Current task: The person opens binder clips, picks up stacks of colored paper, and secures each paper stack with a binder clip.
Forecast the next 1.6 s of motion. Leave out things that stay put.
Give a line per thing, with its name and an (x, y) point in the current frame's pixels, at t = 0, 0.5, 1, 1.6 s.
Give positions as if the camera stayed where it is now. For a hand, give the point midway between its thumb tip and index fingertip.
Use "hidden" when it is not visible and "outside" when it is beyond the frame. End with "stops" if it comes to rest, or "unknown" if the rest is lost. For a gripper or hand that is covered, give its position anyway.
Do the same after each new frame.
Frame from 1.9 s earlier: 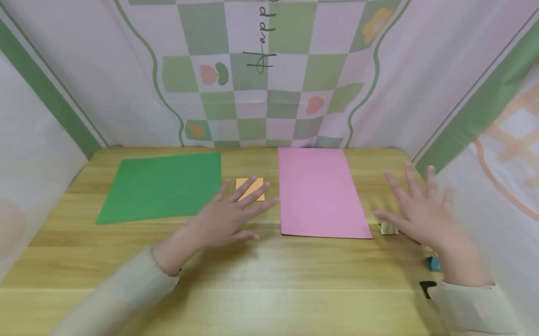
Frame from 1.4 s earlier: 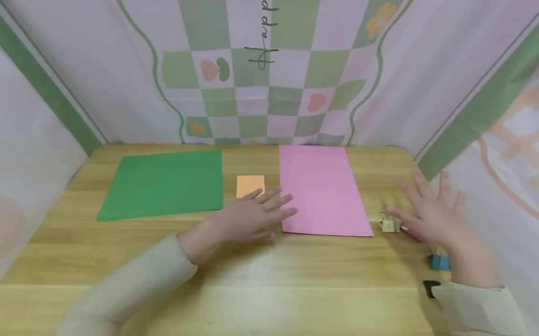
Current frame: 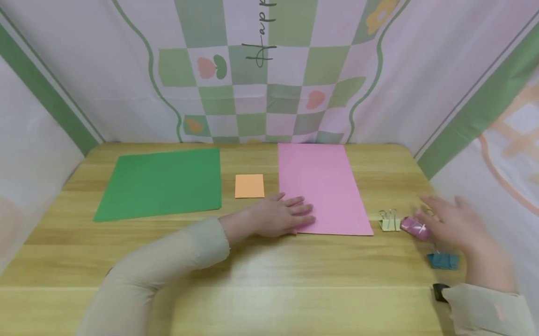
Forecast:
right hand: (428, 204) (433, 208) (428, 211) (434, 221)

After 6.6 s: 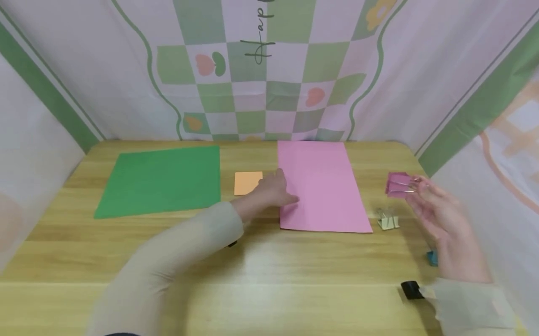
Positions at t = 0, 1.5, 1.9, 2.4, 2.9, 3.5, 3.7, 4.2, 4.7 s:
pink binder clip: hidden (384, 182) (385, 182) (385, 181) (386, 178) (394, 179) (395, 180) (392, 180) hidden

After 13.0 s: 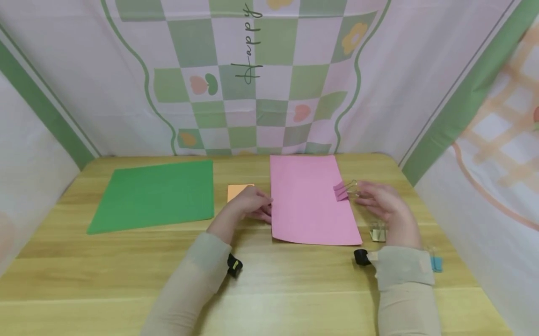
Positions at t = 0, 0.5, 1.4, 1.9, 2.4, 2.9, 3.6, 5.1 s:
pale yellow binder clip: (379, 234) (379, 234) (379, 234) (379, 234) (379, 234) (379, 234) (379, 234) (368, 220)
left hand: (285, 204) (264, 188) (260, 206) (259, 209) (259, 208) (255, 206) stops
right hand: (370, 183) (372, 179) (383, 179) (392, 178) (398, 177) (405, 192) (392, 212) (389, 215)

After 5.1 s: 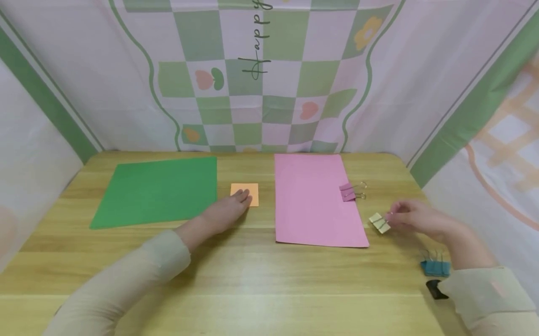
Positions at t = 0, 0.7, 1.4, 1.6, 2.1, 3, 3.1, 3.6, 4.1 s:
pale yellow binder clip: (380, 223) (386, 215) (378, 210) (380, 203) (380, 199) (370, 192) (369, 191) (353, 184) (342, 183)
left hand: (256, 203) (256, 203) (256, 202) (255, 202) (255, 202) (255, 202) (255, 202) (254, 204) (259, 190)
right hand: (397, 217) (403, 213) (392, 215) (395, 211) (397, 206) (385, 196) (384, 195) (369, 186) (356, 185)

